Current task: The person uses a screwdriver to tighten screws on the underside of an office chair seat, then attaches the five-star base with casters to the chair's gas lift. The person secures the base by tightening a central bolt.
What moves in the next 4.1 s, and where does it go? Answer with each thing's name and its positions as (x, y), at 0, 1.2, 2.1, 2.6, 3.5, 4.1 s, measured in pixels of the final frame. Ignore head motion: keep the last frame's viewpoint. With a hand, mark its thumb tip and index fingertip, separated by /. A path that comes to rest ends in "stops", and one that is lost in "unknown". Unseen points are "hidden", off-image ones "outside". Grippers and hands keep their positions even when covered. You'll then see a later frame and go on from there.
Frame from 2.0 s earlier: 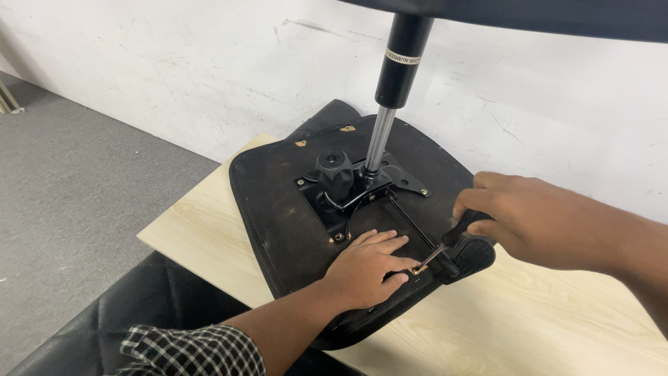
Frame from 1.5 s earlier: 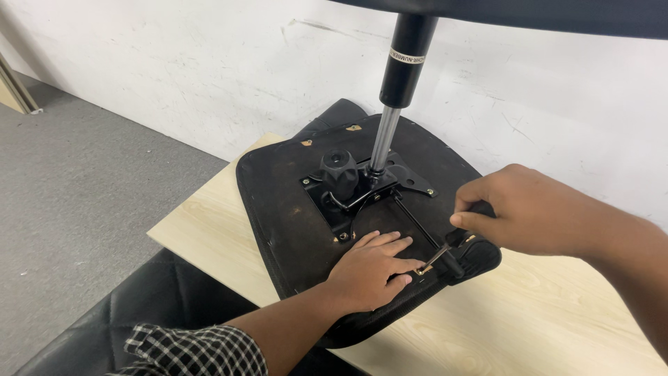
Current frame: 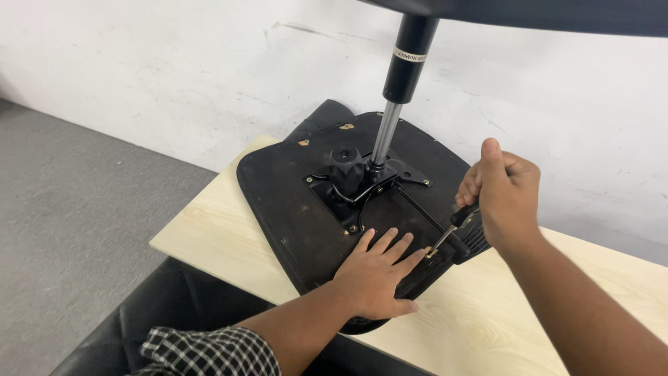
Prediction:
black-handled screwdriver: (459, 219) (552, 247) (494, 238) (457, 161) (462, 46) (450, 19)
black five-star chair base with casters: (491, 13) (491, 13) (491, 13) (491, 13) outside outside
left hand: (413, 309)/(419, 252) (398, 317)/(387, 255) (412, 300)/(381, 271) (399, 205)/(361, 176) (306, 138)/(313, 90) (308, 142)/(302, 111)
right hand: (488, 142)/(482, 187) (568, 260)/(568, 248) (507, 248)/(504, 231) (468, 178)/(475, 159) (474, 55)/(475, 36) (446, 19)/(460, 9)

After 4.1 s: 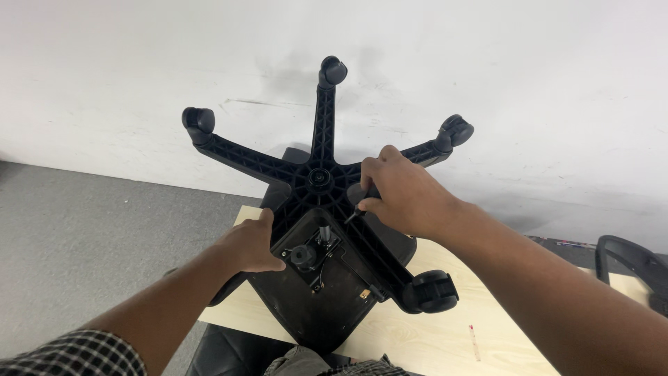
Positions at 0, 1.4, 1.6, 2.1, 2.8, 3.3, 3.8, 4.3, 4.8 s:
black-handled screwdriver: (365, 203) (377, 179) (376, 177) (375, 173) hidden hidden hidden (356, 182) (354, 182)
black five-star chair base with casters: (319, 179) (340, 181) (336, 181) (334, 182) (336, 177) (336, 178) (335, 175) (332, 179) (322, 188)
left hand: (277, 269)/(266, 230) (291, 272)/(282, 223) (290, 271)/(281, 222) (285, 268)/(280, 224) (290, 280)/(277, 223) (282, 277)/(278, 224) (270, 268)/(278, 214) (256, 268)/(273, 222) (288, 282)/(282, 204)
right hand: (362, 207)/(372, 190) (383, 170)/(398, 161) (383, 172)/(393, 164) (384, 163)/(401, 170) (370, 183)/(362, 175) (365, 182)/(379, 184) (360, 169)/(376, 174) (381, 192)/(358, 177) (381, 177)/(374, 165)

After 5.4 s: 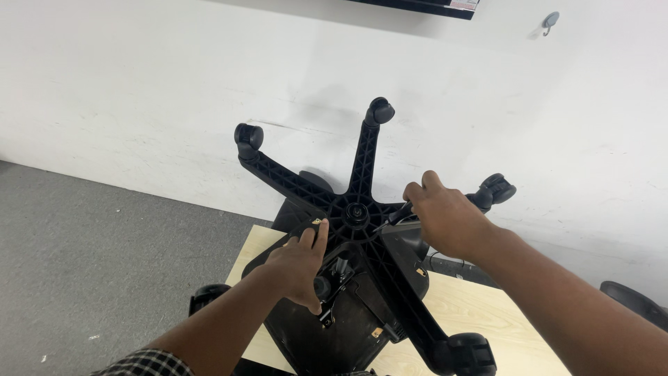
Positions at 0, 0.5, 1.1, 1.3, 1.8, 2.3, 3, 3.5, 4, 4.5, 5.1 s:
black-handled screwdriver: (400, 214) (391, 224) (398, 222) (400, 221) (428, 209) (442, 207) (438, 228) (410, 231) (404, 231) (395, 238) (374, 221)
black five-star chair base with casters: (357, 213) (360, 210) (363, 209) (365, 210) (366, 211) (370, 209) (365, 213) (368, 210) (362, 205) (342, 202) (339, 208)
left hand: (314, 315)/(323, 224) (323, 288)/(324, 218) (302, 284)/(299, 245) (289, 283)/(269, 268) (276, 259)/(271, 237) (419, 316)/(412, 295) (372, 332)/(360, 327) (331, 302)/(322, 289) (327, 282)/(311, 227) (331, 277)/(309, 224) (322, 288)/(304, 221)
right hand: (423, 218)/(413, 197) (399, 232)/(391, 224) (388, 234)/(392, 216) (395, 231)/(403, 224) (432, 209)/(432, 202) (451, 205)/(452, 204) (443, 225)/(446, 221) (424, 228)/(435, 235) (428, 243)/(415, 232) (419, 248)/(408, 230) (368, 245)/(391, 242)

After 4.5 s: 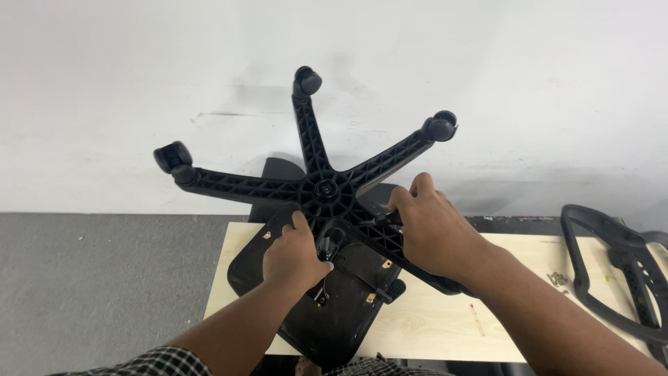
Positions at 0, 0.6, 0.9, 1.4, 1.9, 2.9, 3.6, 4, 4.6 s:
black-handled screwdriver: (388, 218) (364, 205) hidden hidden hidden hidden hidden hidden hidden
left hand: (329, 269)/(297, 220) (323, 281)/(290, 218) (324, 277)/(293, 219) (322, 275)/(290, 223) (314, 269)/(292, 227) (317, 276)/(290, 225) (322, 278)/(290, 233) (316, 274)/(292, 225) (318, 270)/(293, 215)
right hand: (414, 223)/(399, 208) (363, 230)/(385, 223) (379, 218)/(370, 204) (361, 216)/(366, 201) (338, 186)/(355, 191) (360, 210)/(358, 195) (359, 216)/(369, 219) (375, 225)/(365, 206) (374, 223)/(370, 207)

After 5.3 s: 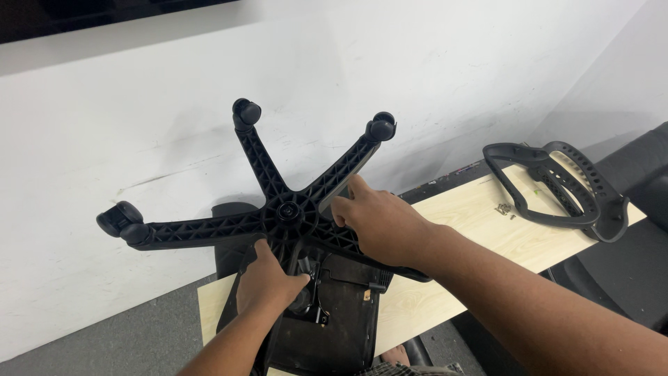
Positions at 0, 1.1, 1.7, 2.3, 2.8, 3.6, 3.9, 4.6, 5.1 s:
black-handled screwdriver: hidden (382, 228) (396, 224) (419, 218) (396, 203) (378, 218) (376, 221) (379, 225) hidden
black five-star chair base with casters: (288, 212) (311, 211) (331, 207) (357, 192) (354, 192) (358, 201) stops
left hand: (304, 280)/(258, 247) (303, 286)/(281, 247) (323, 277)/(303, 242) (341, 256)/(322, 218) (337, 262)/(323, 225) (333, 258)/(319, 215) (331, 257)/(318, 215) (328, 256)/(314, 211) (334, 242)/(317, 206)
right hand: (364, 223)/(350, 223) (376, 242)/(381, 232) (401, 236)/(400, 234) (421, 230)/(422, 228) (411, 233)/(417, 226) (393, 205)/(387, 198) (395, 219)/(389, 211) (376, 233)/(396, 229) (365, 203)/(385, 207)

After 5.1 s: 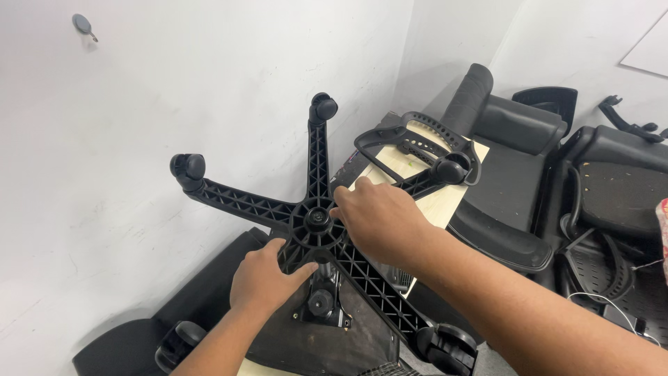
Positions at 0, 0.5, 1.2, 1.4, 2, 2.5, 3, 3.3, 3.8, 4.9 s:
black-handled screwdriver: hidden hidden hidden hidden (345, 233) (350, 231) (351, 231) (362, 238) (387, 258) (375, 243)
left hand: (317, 269)/(279, 243) (303, 286)/(275, 251) (279, 315)/(248, 289) (279, 313)/(248, 292) (288, 322)/(255, 268) (262, 328)/(231, 305) (259, 332)/(227, 327) (269, 322)/(233, 329) (297, 307)/(271, 286) (293, 304)/(265, 250)
right hand: (337, 215)/(356, 210) (363, 219)/(356, 212) (351, 213)/(369, 216) (359, 218)/(355, 216) (367, 237)/(347, 224) (362, 237)/(355, 236) (358, 237)/(353, 227) (357, 248)/(371, 241) (386, 271)/(387, 253) (379, 258)/(373, 239)

